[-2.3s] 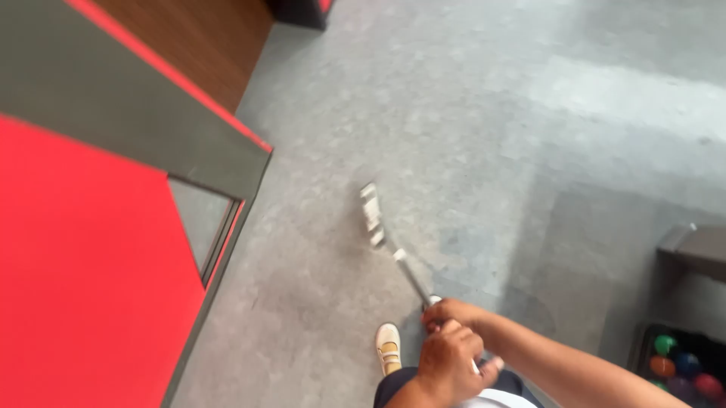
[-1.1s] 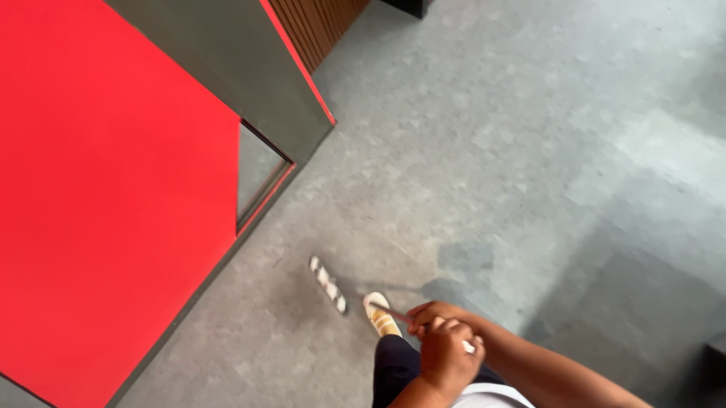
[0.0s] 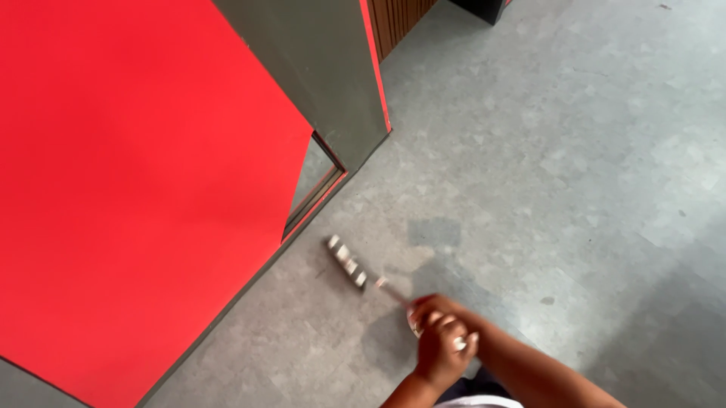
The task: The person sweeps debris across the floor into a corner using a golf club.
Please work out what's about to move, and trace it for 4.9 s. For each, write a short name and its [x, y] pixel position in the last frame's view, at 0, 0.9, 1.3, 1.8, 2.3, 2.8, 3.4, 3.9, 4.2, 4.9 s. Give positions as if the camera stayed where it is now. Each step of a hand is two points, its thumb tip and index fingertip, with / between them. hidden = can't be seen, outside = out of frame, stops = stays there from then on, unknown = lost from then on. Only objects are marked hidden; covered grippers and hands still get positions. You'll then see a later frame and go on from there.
long-handled broom with white head: [381, 283] [353, 209] [424, 141] [383, 200] [487, 153] [423, 143] [409, 105] [429, 98] [380, 85] [467, 85]
left hand: [476, 334]/[461, 339] [438, 235]/[424, 245] [494, 194]/[475, 200] [484, 231]/[465, 240] [523, 221]/[502, 224] [500, 190]/[482, 196] [445, 179]/[427, 180] [434, 149]/[421, 150] [382, 146]/[367, 146] [453, 143]/[442, 140]
right hand: [417, 313]/[413, 309] [385, 249]/[379, 245] [447, 197]/[444, 194] [415, 244]/[411, 242] [475, 208]/[479, 206] [448, 195]/[440, 197] [406, 167]/[413, 165] [419, 156]/[422, 161] [367, 158]/[377, 154] [447, 134]/[451, 137]

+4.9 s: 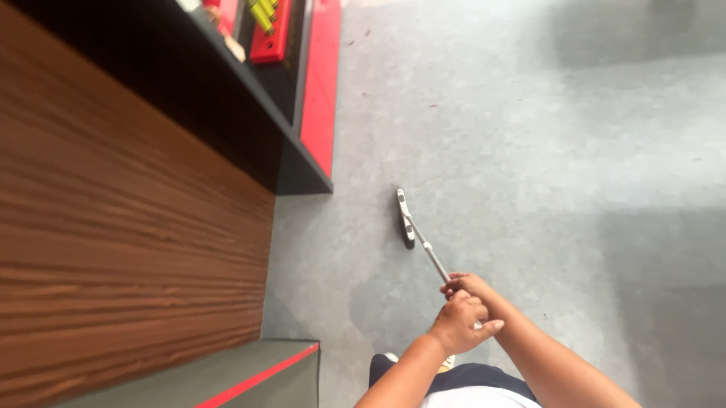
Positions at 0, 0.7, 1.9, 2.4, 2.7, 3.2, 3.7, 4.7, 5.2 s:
long-handled broom with white head: [427, 246] [611, 318] [561, 258] [485, 199] [562, 224] [536, 199] [629, 230] [715, 157] [601, 98]
left hand: [501, 325]/[482, 323] [660, 391]/[648, 376] [532, 348]/[528, 324] [509, 268]/[502, 262] [582, 317]/[569, 303] [552, 275]/[546, 272] [634, 285]/[626, 276] outside [637, 145]/[633, 143]
right hand: [446, 283]/[446, 276] [581, 324]/[568, 324] [505, 277]/[503, 288] [454, 224]/[461, 233] [517, 254]/[517, 263] [504, 229]/[507, 239] [582, 249]/[578, 253] [656, 198]/[653, 202] [563, 137]/[565, 144]

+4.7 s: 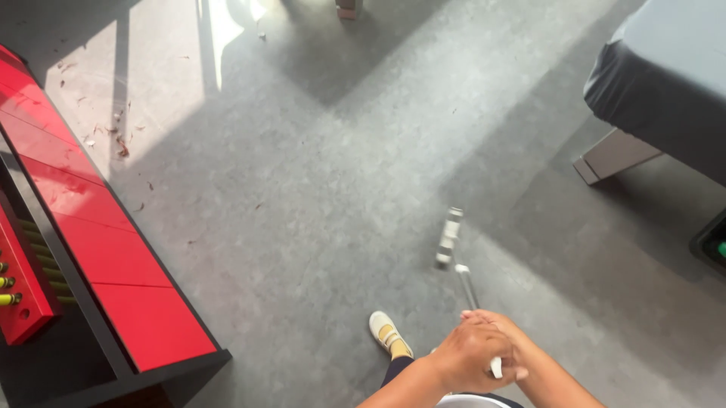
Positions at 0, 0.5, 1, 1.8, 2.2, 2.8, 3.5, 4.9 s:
long-handled broom with white head: [462, 270] [355, 249] [392, 226] [376, 199] [414, 205] [384, 189] [333, 180] [410, 115]
left hand: [522, 374]/[498, 368] [390, 303]/[384, 305] [401, 290]/[397, 287] [418, 247]/[408, 243] [431, 239]/[422, 242] [427, 235]/[423, 232] [372, 213]/[368, 214] [411, 143]/[414, 141]
right hand: [465, 304]/[463, 312] [360, 284]/[362, 293] [394, 264]/[392, 273] [404, 250]/[401, 254] [412, 240]/[415, 246] [416, 234]/[418, 242] [357, 219]/[362, 222] [410, 153]/[410, 157]

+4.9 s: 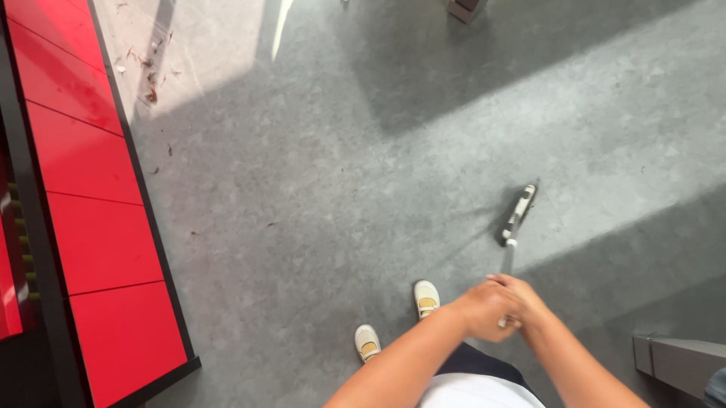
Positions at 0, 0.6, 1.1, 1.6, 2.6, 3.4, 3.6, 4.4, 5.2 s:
long-handled broom with white head: [512, 243] [390, 191] [387, 186] [349, 137] [311, 240] [320, 189] [310, 214] [283, 212] [248, 238]
left hand: [514, 324]/[520, 323] [441, 270]/[435, 270] [425, 237]/[423, 237] [408, 201]/[405, 197] [438, 199]/[418, 209] [388, 156]/[384, 178] [392, 183]/[387, 210] [353, 198]/[344, 219] [298, 211]/[295, 230]
right hand: [487, 275]/[486, 286] [397, 235]/[407, 246] [396, 220]/[400, 225] [368, 181]/[375, 187] [379, 240]/[385, 244] [373, 199]/[373, 204] [376, 235]/[373, 238] [338, 230]/[337, 232] [309, 239]/[307, 242]

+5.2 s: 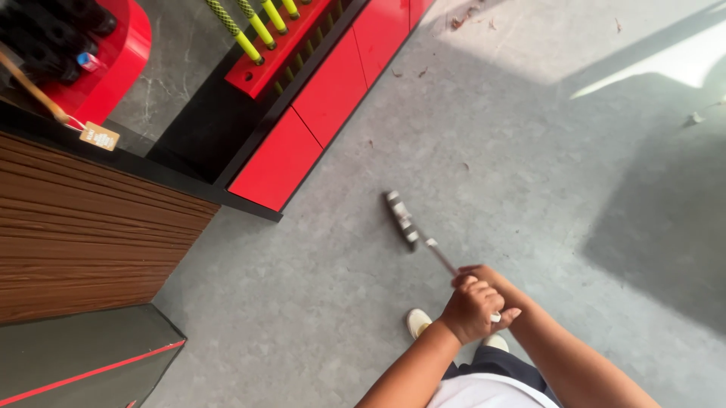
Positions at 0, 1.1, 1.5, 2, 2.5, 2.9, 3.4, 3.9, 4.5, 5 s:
long-handled broom with white head: [431, 243] [418, 172] [332, 212] [399, 113] [384, 150] [461, 101] [414, 134] [487, 101] [512, 211] [527, 184]
left hand: [516, 311]/[491, 314] [495, 224]/[470, 232] [431, 209]/[409, 225] [471, 154]/[450, 158] [486, 182]/[459, 189] [508, 157]/[486, 157] [492, 183]/[472, 184] [472, 185]/[459, 177] [484, 257]/[476, 231] [485, 198]/[478, 189]
right hand: [460, 286]/[455, 282] [448, 214]/[441, 217] [384, 236]/[377, 235] [425, 163]/[420, 163] [419, 191]/[414, 193] [462, 161]/[457, 163] [444, 183]/[442, 182] [459, 154]/[462, 155] [478, 238]/[472, 237] [475, 192]/[474, 203]

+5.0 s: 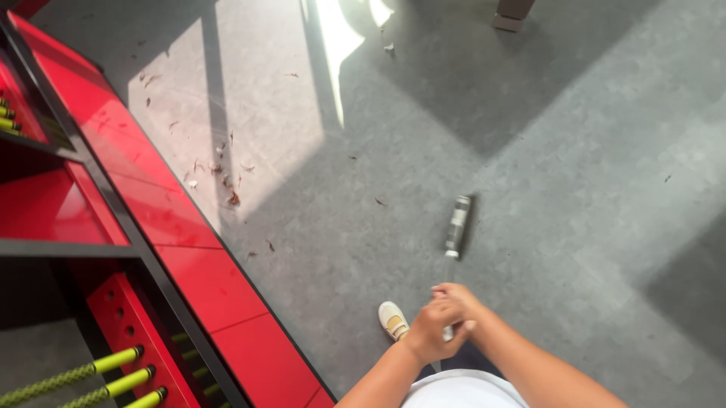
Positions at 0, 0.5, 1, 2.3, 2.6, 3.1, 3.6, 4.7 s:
long-handled broom with white head: [451, 254] [406, 247] [358, 236] [425, 145] [503, 160] [389, 121] [467, 113] [400, 76]
left hand: [471, 324]/[458, 326] [433, 374]/[416, 347] [398, 307]/[381, 310] [484, 228]/[467, 220] [497, 203]/[487, 197] [448, 164]/[436, 162] [457, 141]/[453, 139] [407, 96]/[402, 99]
right hand: [434, 286]/[446, 295] [399, 288]/[406, 301] [361, 272]/[364, 279] [437, 194]/[439, 201] [477, 191]/[471, 200] [399, 168]/[403, 175] [441, 150]/[437, 157] [398, 122]/[399, 126]

